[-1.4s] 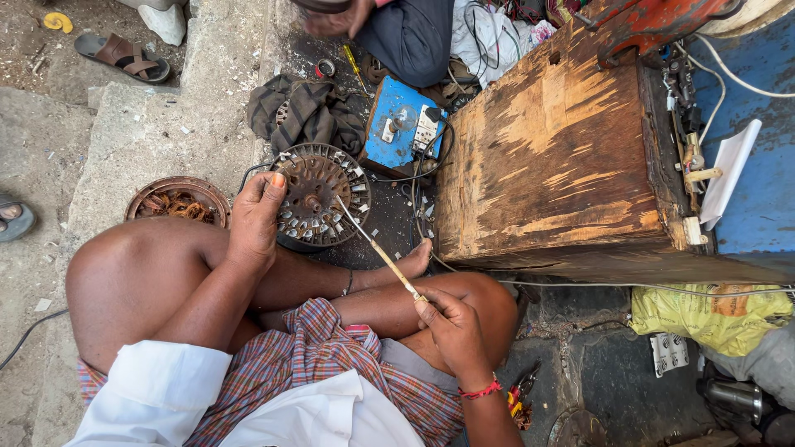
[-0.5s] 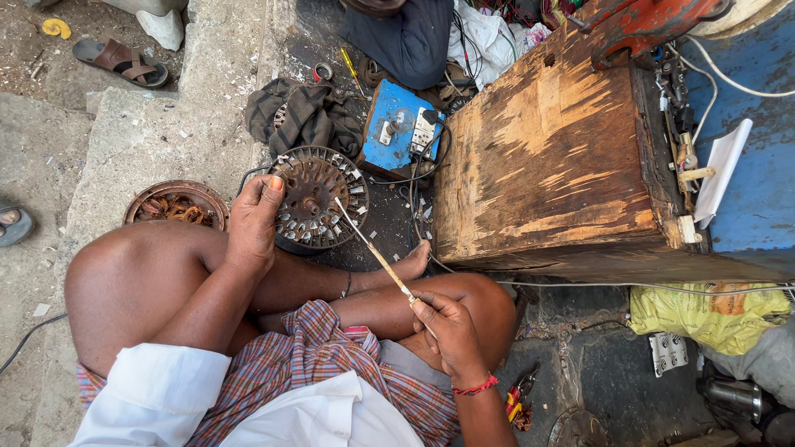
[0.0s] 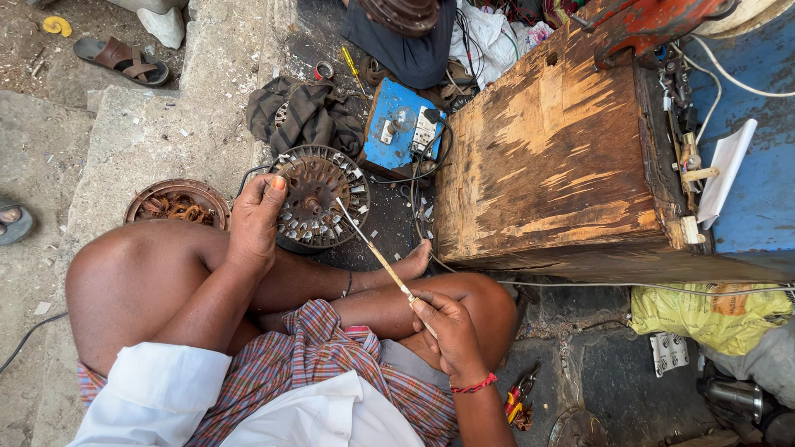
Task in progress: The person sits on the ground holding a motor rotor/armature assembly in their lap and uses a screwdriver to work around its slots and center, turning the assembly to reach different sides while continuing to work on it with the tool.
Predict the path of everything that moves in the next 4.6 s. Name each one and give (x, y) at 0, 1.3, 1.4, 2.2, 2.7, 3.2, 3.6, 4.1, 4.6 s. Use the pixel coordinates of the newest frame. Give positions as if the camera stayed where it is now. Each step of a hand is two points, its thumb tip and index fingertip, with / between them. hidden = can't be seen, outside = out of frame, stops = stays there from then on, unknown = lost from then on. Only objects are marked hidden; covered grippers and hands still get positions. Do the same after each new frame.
round slotted metal motor armature: (312, 197) (235, 160) (234, 155) (221, 130) (211, 115) (208, 110) (231, 122) (193, 66) (162, 10)
long cream-handled screwdriver: (390, 269) (362, 265) (356, 262) (347, 246) (346, 238) (342, 235) (338, 236) (358, 209) (346, 136)
left hand: (279, 173)/(289, 175) (172, 117)/(198, 119) (171, 117)/(194, 120) (149, 87)/(178, 95) (132, 68)/(165, 81) (133, 66)/(162, 80) (183, 94)/(204, 100) (110, 18)/(147, 36) outside
right hand: (420, 303)/(409, 299) (401, 317)/(403, 296) (395, 313)/(396, 290) (392, 302)/(394, 280) (394, 300)/(396, 276) (390, 297)/(390, 274) (364, 274)/(355, 258) (416, 283)/(419, 263) (422, 223)/(426, 187)

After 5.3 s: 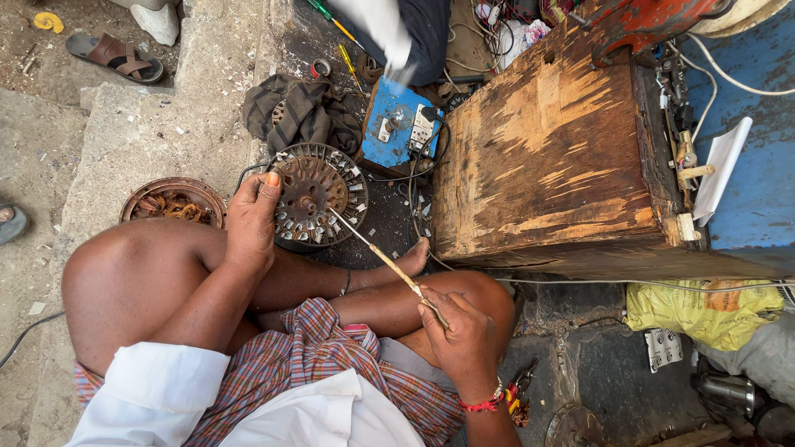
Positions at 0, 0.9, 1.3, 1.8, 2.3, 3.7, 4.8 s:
round slotted metal motor armature: (308, 199) (307, 178) (307, 142) (336, 75) outside (306, 95) (302, 100)
long cream-handled screwdriver: (395, 268) (391, 242) (418, 205) (476, 108) outside (422, 96) (431, 142)
left hand: (271, 179)/(281, 178) (272, 155)/(282, 160) (259, 112)/(271, 115) (285, 36)/(296, 45) outside (256, 59)/(279, 70) (282, 88)/(248, 63)
right hand: (420, 304)/(422, 286) (415, 277)/(415, 259) (455, 249)/(456, 228) (503, 154)/(502, 125) outside (483, 135)/(482, 134) (509, 136)/(495, 140)

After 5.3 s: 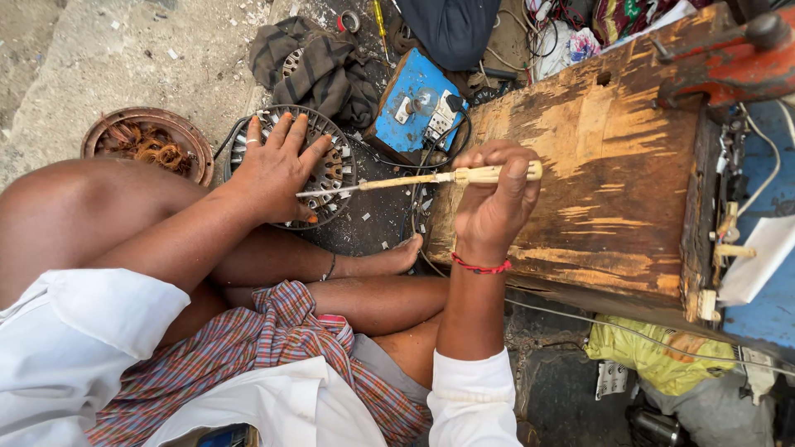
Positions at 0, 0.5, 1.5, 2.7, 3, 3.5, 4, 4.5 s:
round slotted metal motor armature: (288, 171) (296, 150) (303, 149) (305, 148) (302, 147) stops
long cream-handled screwdriver: (429, 179) (419, 136) (410, 129) (434, 135) (390, 169) (394, 190) (395, 192) (393, 170)
left hand: (307, 221)/(328, 133) (305, 203)/(331, 119) (310, 204)/(336, 122) (319, 198)/(339, 113) (315, 202)/(341, 113) stops
right hand: (520, 167)/(498, 166) (499, 119)/(469, 122) (467, 117)/(444, 116) (486, 156)/(465, 145) (367, 173)/(369, 161) (343, 179)/(338, 168) (338, 182)/(348, 176) (368, 169)/(369, 165)

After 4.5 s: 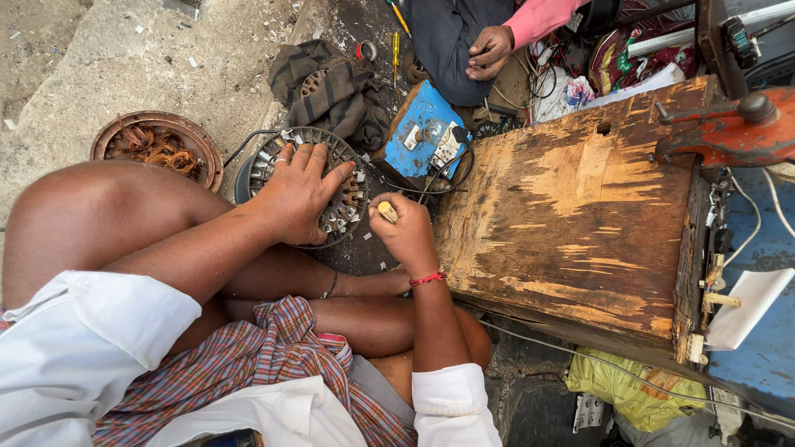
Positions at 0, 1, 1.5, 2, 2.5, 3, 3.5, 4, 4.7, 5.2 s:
round slotted metal motor armature: (307, 187) (307, 188) (311, 189) (315, 191) (318, 190) (321, 191) stops
long cream-handled screwdriver: (390, 215) (398, 218) (378, 205) (431, 227) (455, 225) (443, 221) (447, 223) (446, 221) (445, 225) (441, 231)
right hand: (368, 213)/(369, 209) (341, 220)/(350, 209) (365, 208)/(372, 198) (463, 200)/(454, 210) (543, 229)/(514, 227) (517, 218)/(490, 215) (522, 224)/(494, 220) (524, 223)/(495, 220) (509, 230)/(484, 224) (509, 241)/(484, 233)

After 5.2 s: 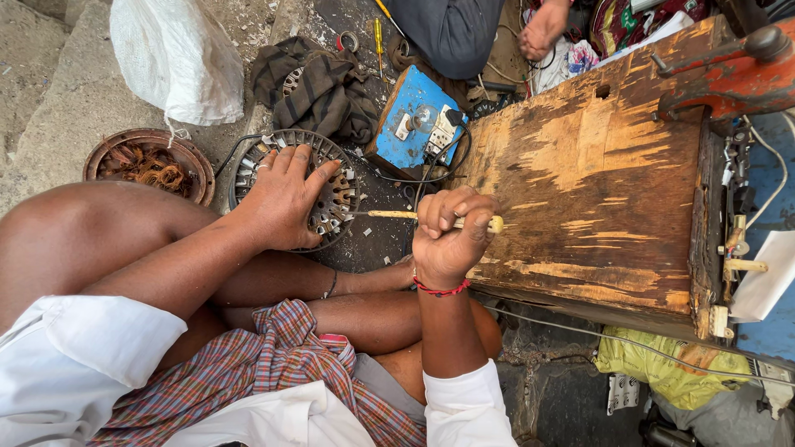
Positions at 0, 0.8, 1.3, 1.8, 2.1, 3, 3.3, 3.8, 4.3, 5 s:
long cream-handled screwdriver: (416, 216) (445, 212) (422, 211) (410, 212) (405, 213) (399, 216) (405, 217) (403, 218) (388, 226) (400, 221)
right hand: (489, 221)/(463, 214) (521, 217)/(515, 197) (471, 216)/(477, 198) (453, 219)/(455, 201) (443, 222)/(446, 202) (431, 230)/(433, 211) (439, 234)/(443, 211) (436, 235)/(438, 215) (409, 253)/(411, 233) (430, 236)/(436, 218)

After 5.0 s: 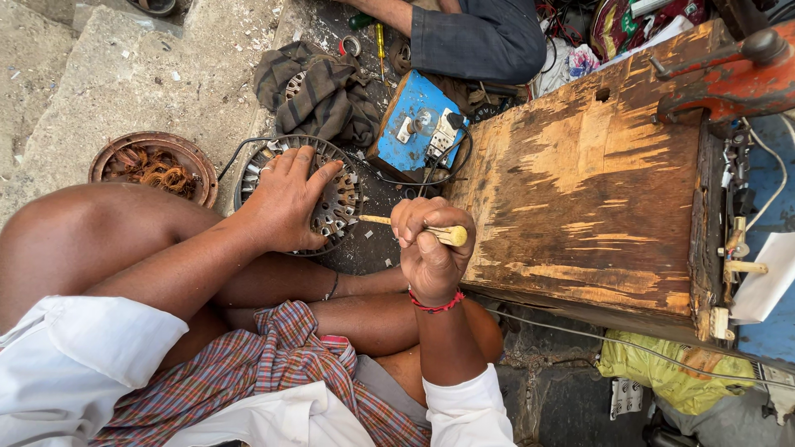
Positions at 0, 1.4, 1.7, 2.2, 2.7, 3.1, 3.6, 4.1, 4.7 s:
round slotted metal motor armature: (301, 192) (307, 198) (306, 197) (304, 199) (308, 207) (313, 216) (335, 220) (326, 211) (333, 200)
long cream-handled screwdriver: (397, 223) (425, 215) (420, 217) (407, 232) (437, 224) (462, 235) (522, 244) (492, 233) (544, 237)
left hand: (321, 242)/(337, 159) (316, 247)/(339, 168) (315, 246)/(339, 167) (315, 247)/(338, 168) (314, 252)/(333, 175) (320, 259)/(334, 181) (339, 264)/(337, 170) (327, 261)/(326, 162) (333, 250)/(308, 153)
right hand: (427, 239)/(433, 221) (465, 220)/(467, 203) (455, 224)/(459, 206) (429, 246)/(426, 231) (465, 218)/(465, 207) (485, 221)/(484, 201) (522, 230)/(532, 222) (498, 209)/(509, 193) (575, 211)/(571, 190)

